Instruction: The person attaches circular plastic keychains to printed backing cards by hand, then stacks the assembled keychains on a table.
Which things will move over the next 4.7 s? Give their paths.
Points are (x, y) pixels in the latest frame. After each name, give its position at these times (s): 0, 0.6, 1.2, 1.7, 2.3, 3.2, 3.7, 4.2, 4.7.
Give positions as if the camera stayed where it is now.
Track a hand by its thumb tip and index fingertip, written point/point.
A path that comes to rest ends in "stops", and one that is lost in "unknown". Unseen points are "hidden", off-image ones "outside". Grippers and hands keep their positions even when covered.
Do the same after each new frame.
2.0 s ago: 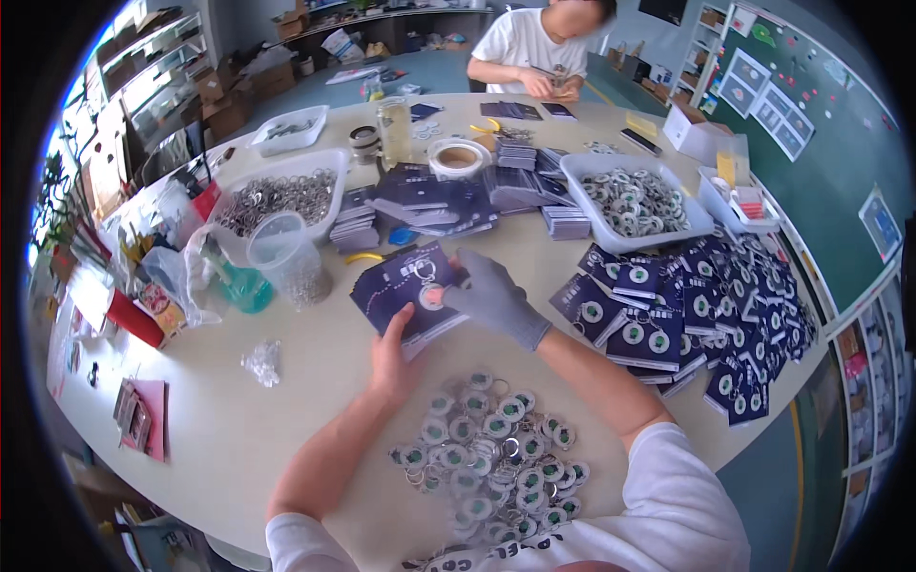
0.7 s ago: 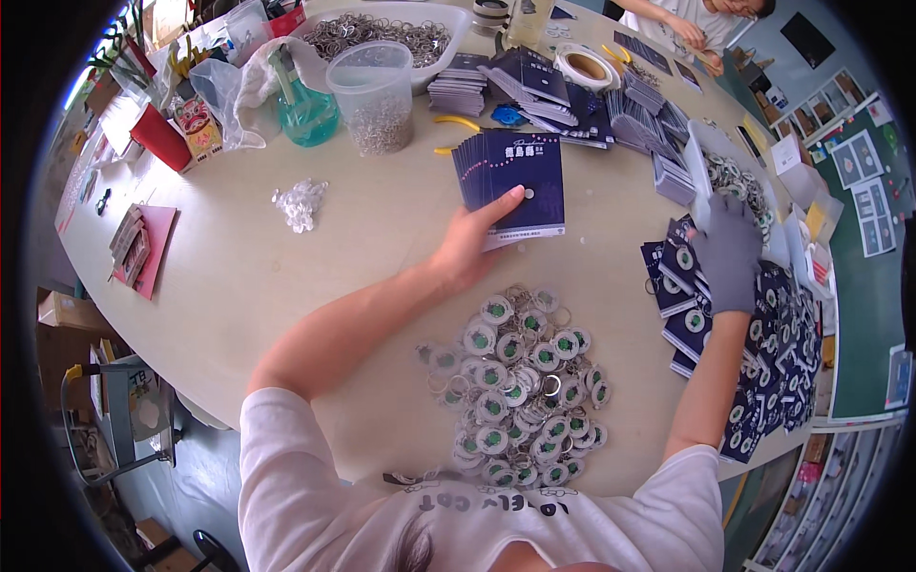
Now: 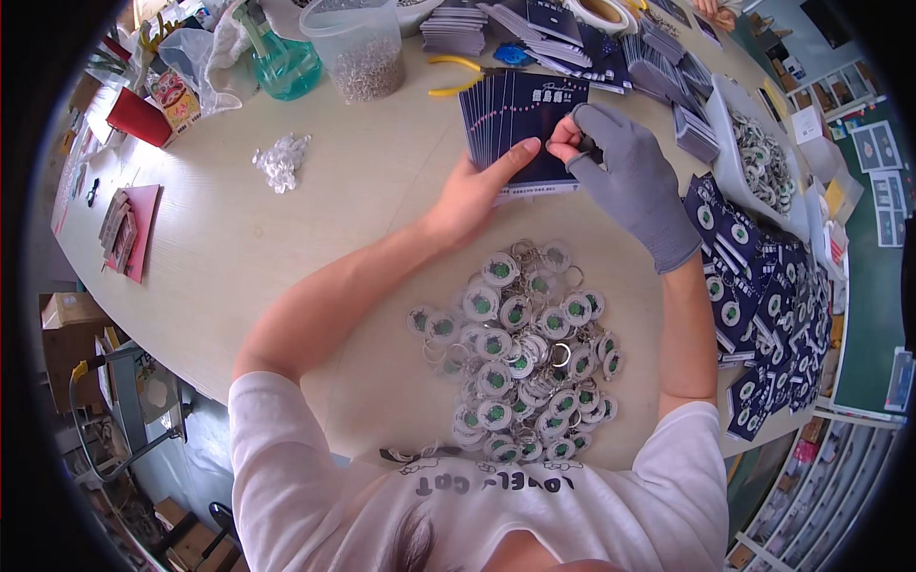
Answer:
stack of navy backing cards: (518, 129) (522, 139) (507, 126) (500, 123) (498, 134) (496, 126) (496, 126) (523, 130) (522, 137)
navy printed backing card: (547, 132) (549, 141) (524, 124) (515, 120) (522, 132) (526, 124) (531, 128) (674, 222) (674, 222)
round plastic keychain: (555, 256) (555, 256) (555, 256) (571, 259) (528, 128) (531, 131) (535, 136) (680, 229) (680, 229)
left hand: (532, 145)/(536, 132) (535, 150)/(540, 139) (509, 123)/(518, 119) (508, 121)/(514, 117) (514, 129)/(527, 129) (518, 130)/(522, 123) (520, 134)/(525, 124) (523, 136)/(527, 128) (532, 150)/(537, 138)
right hand: (560, 149)/(573, 142) (563, 156)/(573, 145) (630, 185)/(634, 174) (589, 253)/(583, 237) (546, 120)/(546, 122) (553, 119)/(574, 119) (551, 126)/(572, 150) (693, 192)/(701, 178) (562, 153)/(575, 146)

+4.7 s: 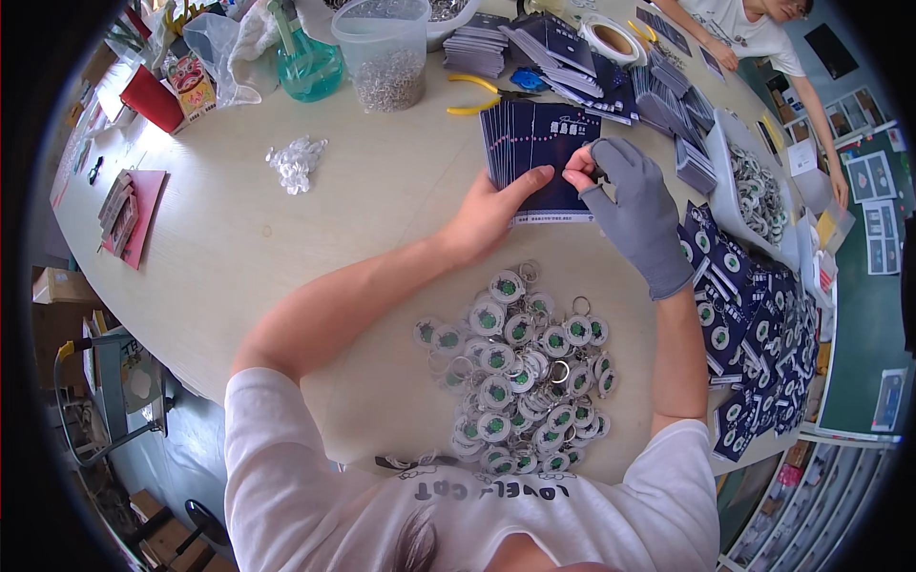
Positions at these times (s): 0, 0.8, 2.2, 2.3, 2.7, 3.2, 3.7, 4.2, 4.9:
stack of navy backing cards: (535, 157) (505, 135) (525, 153) (523, 153) (520, 151) (522, 154) (524, 151) (514, 144) (531, 155)
navy printed backing card: (560, 164) (522, 132) (548, 157) (549, 157) (550, 153) (552, 156) (563, 158) (605, 151) (700, 218)
round plastic keychain: hidden hidden (560, 157) (559, 158) (556, 156) (557, 161) (567, 166) (605, 157) (704, 222)
navy printed backing card: hidden hidden hidden hidden hidden hidden hidden (533, 144) (549, 158)
left hand: (546, 170)/(549, 159) (511, 134)/(512, 127) (536, 157)/(543, 154) (537, 158)/(543, 153) (537, 158)/(541, 152) (539, 162)/(542, 150) (545, 167)/(545, 152) (534, 156)/(541, 145) (554, 174)/(551, 154)
right hand: (574, 176)/(586, 169) (525, 271)/(518, 249) (581, 176)/(576, 160) (584, 178)/(576, 162) (588, 181)/(574, 163) (620, 167)/(635, 162) (571, 170)/(570, 161) (614, 160)/(605, 142) (570, 175)/(577, 166)

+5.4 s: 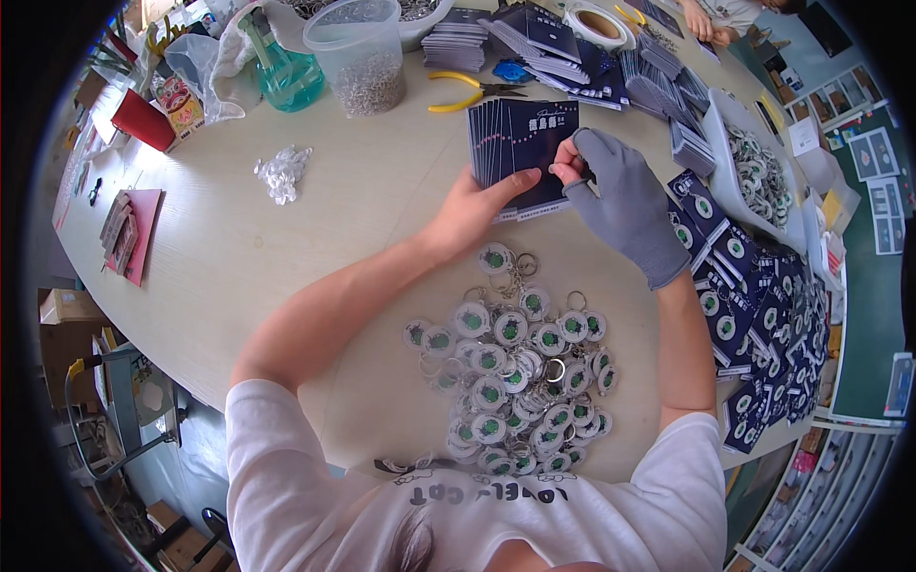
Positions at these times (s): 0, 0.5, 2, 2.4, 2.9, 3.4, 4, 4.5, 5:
stack of navy backing cards: (521, 154) (496, 133) (536, 171) (530, 167) (520, 164) (516, 162) (522, 165) (528, 156) (535, 158)
navy printed backing card: (544, 157) (515, 129) (552, 173) (548, 168) (549, 167) (547, 165) (566, 168) (697, 201) (697, 201)
round plastic keychain: (495, 259) (495, 259) (577, 108) (565, 137) (552, 168) (551, 168) (569, 176) (701, 204) (701, 204)
left hand: (535, 177)/(533, 156) (506, 140)/(509, 133) (532, 170)/(544, 167) (531, 169)/(543, 167) (534, 167)/(544, 165) (535, 175)/(536, 158) (531, 173)/(537, 166) (533, 170)/(536, 160) (543, 185)/(545, 169)
right hand: (563, 166)/(574, 161) (597, 219)/(594, 198) (591, 115)/(596, 109) (577, 145)/(580, 131) (582, 192)/(575, 176) (582, 193)/(578, 174) (576, 171)/(573, 175) (596, 174)/(608, 169) (564, 182)/(579, 176)

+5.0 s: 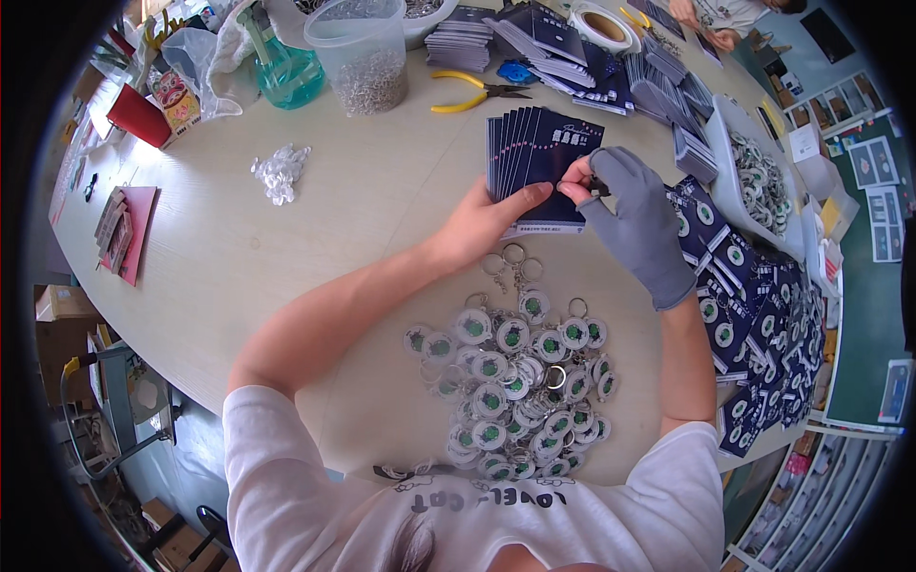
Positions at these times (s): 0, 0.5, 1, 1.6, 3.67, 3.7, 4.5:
stack of navy backing cards: (538, 163) (520, 151) (514, 141) (513, 146) (500, 151) stops
navy printed backing card: (561, 172) (539, 151) (533, 140) (531, 144) (527, 151) (527, 151) (537, 150)
round plastic keychain: (532, 305) (532, 305) (537, 307) (594, 255) (538, 155) (538, 154) (542, 164)
left hand: (547, 191)/(548, 174) (527, 159)/(530, 152) (516, 149)/(521, 142) (518, 153)/(522, 144) (529, 159)/(526, 148) (528, 159)/(526, 148) (530, 170)/(529, 152)
right hand: (568, 189)/(584, 183) (627, 191)/(633, 172) (543, 310)/(552, 286) (610, 248)/(608, 250) (554, 144)/(561, 131) (556, 143)/(560, 128) (550, 171)/(541, 141)

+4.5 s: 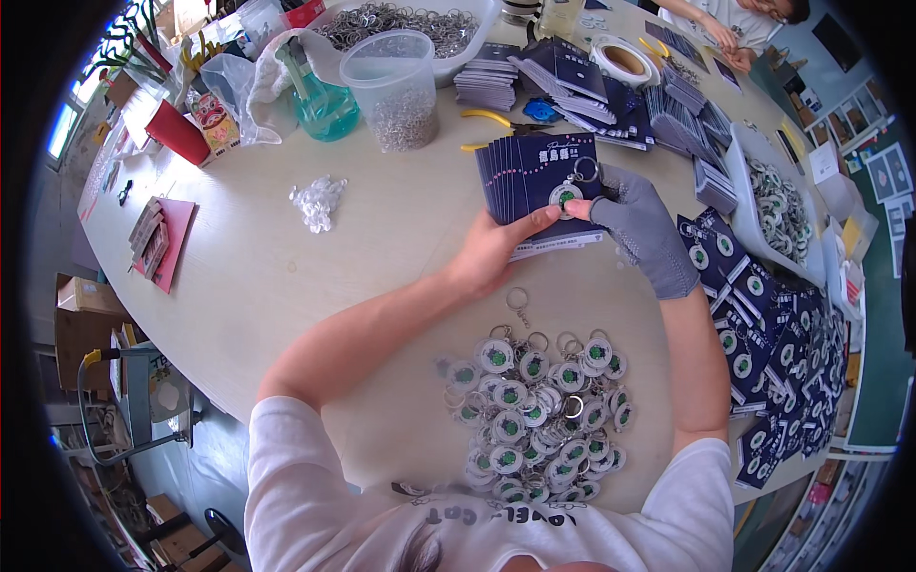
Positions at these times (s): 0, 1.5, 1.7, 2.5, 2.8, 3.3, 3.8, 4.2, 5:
stack of navy backing cards: (530, 189) (547, 186) (549, 188) (532, 177) (536, 179) (536, 184) (523, 180) (521, 182) (534, 188)
navy printed backing card: hidden (572, 188) (575, 191) (553, 173) (558, 176) (560, 183) (552, 180) (550, 180) (572, 185)
round plastic keychain: (598, 352) (598, 352) (598, 352) (598, 352) (606, 346) (562, 161) (560, 182) (558, 185) (575, 189)
left hand: (554, 208)/(554, 190) (559, 206)/(558, 191) (563, 212)/(565, 195) (535, 179)/(542, 172) (538, 182)/(546, 176) (541, 187)/(550, 181) (540, 187)/(550, 178) (548, 196)/(549, 180) (532, 188)/(554, 189)
right hand: (573, 209)/(565, 179) (583, 200)/(595, 191) (587, 206)/(600, 197) (634, 282)/(631, 270) (608, 354)/(605, 331) (578, 149)/(572, 140) (570, 177)/(577, 170) (569, 180)/(582, 170) (581, 186)/(575, 177)

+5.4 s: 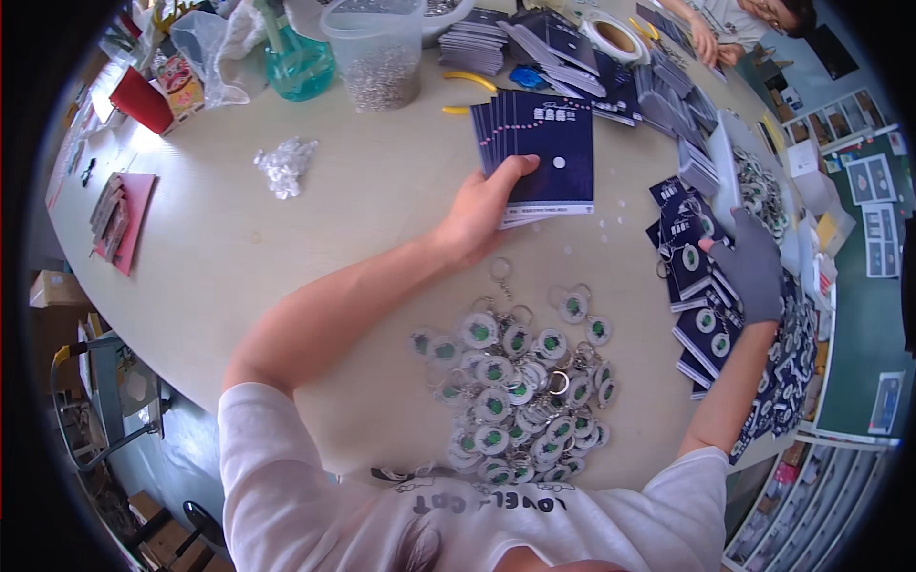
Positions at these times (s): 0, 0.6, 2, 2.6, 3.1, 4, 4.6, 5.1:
stack of navy backing cards: (538, 154) (540, 168) (522, 155) (518, 155) (516, 160) (546, 154) (534, 169) (512, 151)
navy printed backing card: (555, 157) (563, 171) (547, 155) (543, 157) (549, 161) (690, 249) stops
round plastic keychain: (574, 306) (574, 306) (549, 150) (548, 159) (552, 165) (692, 253) stops
left hand: (528, 158)/(537, 160) (536, 181)/(540, 174) (521, 155)/(536, 159) (540, 159)/(544, 153) (541, 168)/(543, 153) (535, 158)/(545, 158) (534, 173)/(539, 165) (508, 141)/(520, 144)
right hand: (706, 228)/(718, 208) (569, 181)/(583, 173) (554, 153)/(565, 98) (550, 166)/(570, 104) (565, 152)/(580, 114) (712, 210)/(720, 193) (567, 179)/(579, 165) (618, 277)/(615, 255)

